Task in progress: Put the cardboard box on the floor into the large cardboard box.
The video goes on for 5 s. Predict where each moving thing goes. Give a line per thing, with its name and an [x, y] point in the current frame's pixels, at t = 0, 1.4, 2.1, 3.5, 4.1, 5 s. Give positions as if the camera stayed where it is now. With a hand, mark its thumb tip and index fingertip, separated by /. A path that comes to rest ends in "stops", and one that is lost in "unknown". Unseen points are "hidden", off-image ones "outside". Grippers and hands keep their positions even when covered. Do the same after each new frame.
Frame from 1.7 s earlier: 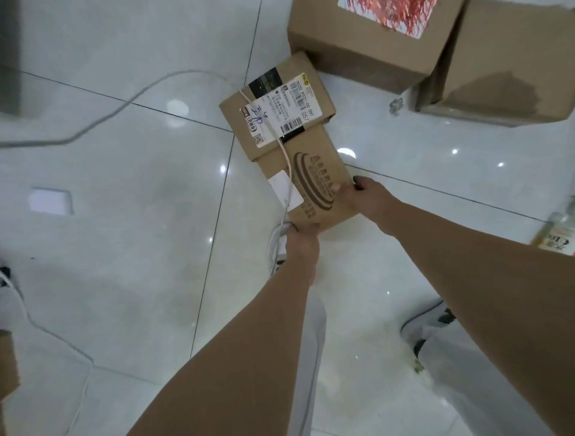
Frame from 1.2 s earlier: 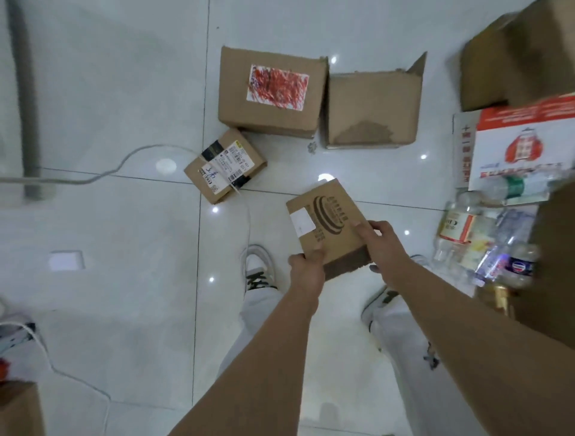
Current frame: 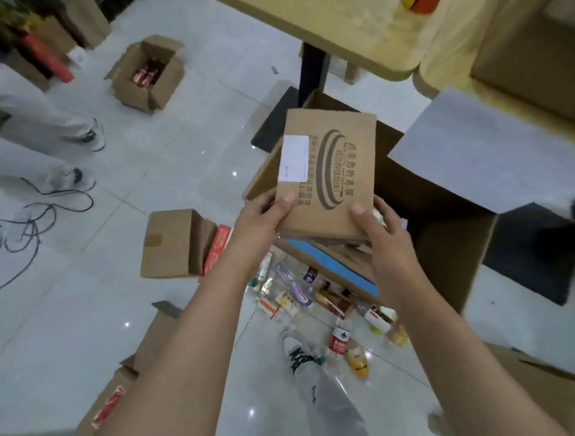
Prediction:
brown box with printed oval logo: [325, 175] [407, 256] stops
small box with black tape: outside outside outside [180, 421] [174, 311] [309, 179]
left hand: [293, 194]/[296, 188] [295, 282]/[293, 268] outside outside [123, 337]/[140, 338] [272, 190]/[272, 184]
right hand: [355, 209]/[368, 197] [306, 265]/[316, 252] outside [166, 423]/[167, 430] [161, 362]/[161, 351] [305, 190]/[301, 192]

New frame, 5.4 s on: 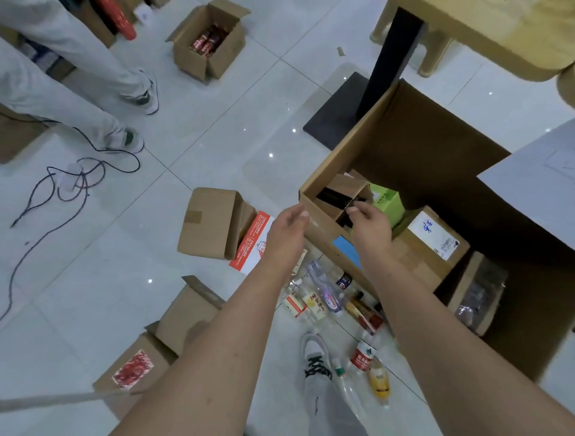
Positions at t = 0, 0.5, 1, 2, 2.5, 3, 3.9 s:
open box with red scribbled label: [135, 370] [135, 370] [135, 370] [141, 372] [124, 359] [152, 308] [392, 163]
left hand: [308, 213]/[306, 204] [191, 312]/[197, 300] [90, 404]/[102, 391] [99, 399]/[104, 409] [64, 396]/[75, 404] [78, 343]/[89, 357] [346, 139]/[325, 140]
right hand: [354, 207]/[355, 200] [223, 283]/[223, 275] [113, 384]/[107, 390] [138, 360]/[152, 347] [114, 356]/[120, 346] [149, 304]/[157, 310] [511, 206]/[476, 203]

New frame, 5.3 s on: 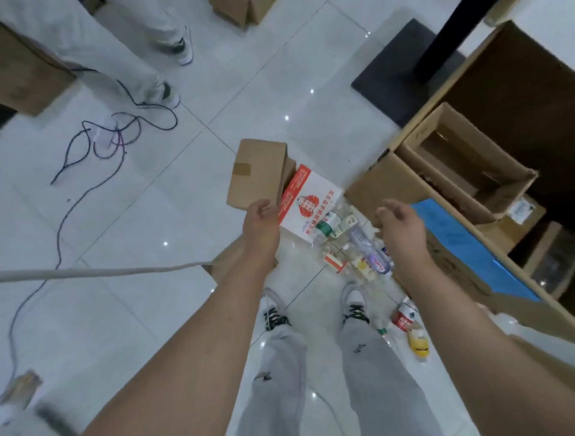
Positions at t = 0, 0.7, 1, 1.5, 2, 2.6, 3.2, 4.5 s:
plain open box with brown tape patch: [258, 173] [258, 173] [261, 174] [281, 165] outside [539, 86] [503, 110] [503, 110]
left hand: [278, 209]/[270, 200] [234, 198]/[228, 188] [236, 197]/[227, 195] [254, 196]/[251, 202] [450, 1]/[390, 41] outside/[561, 114] [560, 109]/[527, 118] [218, 303]/[226, 300]
right hand: [383, 209]/[383, 200] [288, 198]/[287, 200] [274, 192]/[276, 193] [284, 198]/[288, 195] [522, 86]/[512, 88] outside outside [260, 283]/[258, 275]

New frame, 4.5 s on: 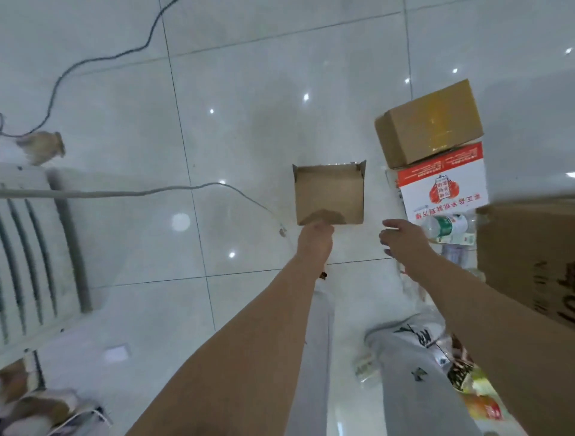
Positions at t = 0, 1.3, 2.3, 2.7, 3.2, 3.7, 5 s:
flat brown box with dark stain: [330, 192] [533, 129] outside outside outside outside outside
left hand: [328, 228]/[329, 229] outside/[528, 93] outside outside outside outside [419, 184]/[406, 173]
right hand: [383, 241]/[381, 230] outside outside outside outside outside [448, 192]/[448, 189]

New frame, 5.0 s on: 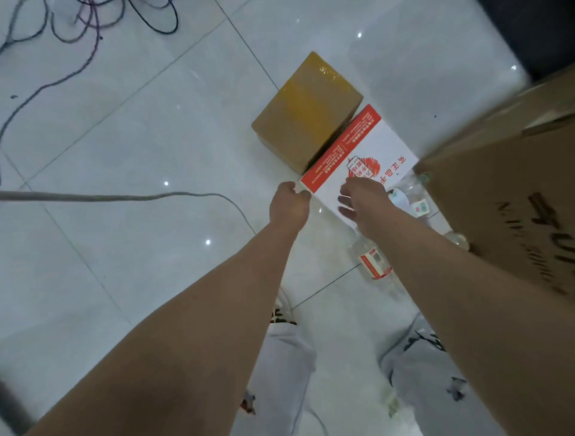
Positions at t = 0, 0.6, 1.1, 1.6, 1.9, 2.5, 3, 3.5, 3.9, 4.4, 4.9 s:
red and white printed box: [361, 164] [371, 162] [381, 161] [375, 164] [383, 166] [403, 150] [457, 24] hidden outside outside outside
left hand: [308, 193]/[294, 184] [322, 176]/[312, 180] [345, 179]/[341, 187] [341, 164]/[340, 178] [345, 176]/[349, 188] [389, 195]/[384, 186] outside/[415, 124] unknown
right hand: [343, 186]/[341, 184] [335, 195]/[339, 188] [359, 186]/[363, 184] [366, 168]/[373, 176] [355, 179]/[357, 186] [422, 187]/[417, 188] [573, 224]/[535, 182] unknown

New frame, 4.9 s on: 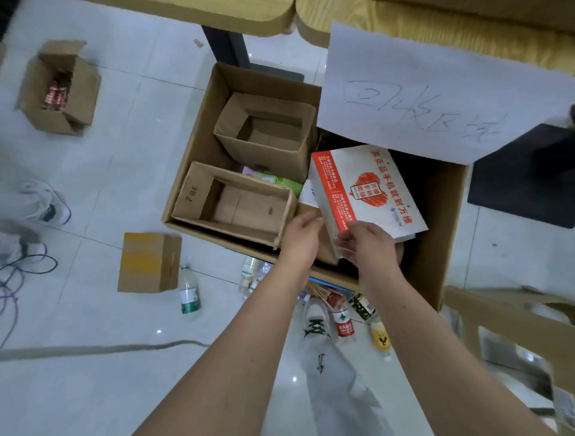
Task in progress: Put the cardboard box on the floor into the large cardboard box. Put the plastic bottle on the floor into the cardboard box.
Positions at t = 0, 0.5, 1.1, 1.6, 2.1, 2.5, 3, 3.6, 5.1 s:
red and white printed box: [367, 198] [354, 200] stops
brown box with yellow tape: [149, 262] [149, 262] [149, 262] [145, 259] [139, 265] [41, 240] [129, 156] [416, 199] [410, 263]
left hand: [323, 219]/[325, 213] [175, 246]/[179, 235] [58, 317]/[59, 311] [116, 289]/[110, 288] [112, 282]/[116, 289] [2, 278]/[12, 288] [51, 217]/[52, 201] [372, 205]/[351, 191] outside
right hand: [351, 227]/[344, 226] [192, 239]/[183, 235] [119, 295]/[125, 293] [153, 279]/[162, 278] [137, 273]/[150, 263] [29, 258]/[60, 238] [144, 218]/[181, 179] [434, 240]/[456, 220] outside

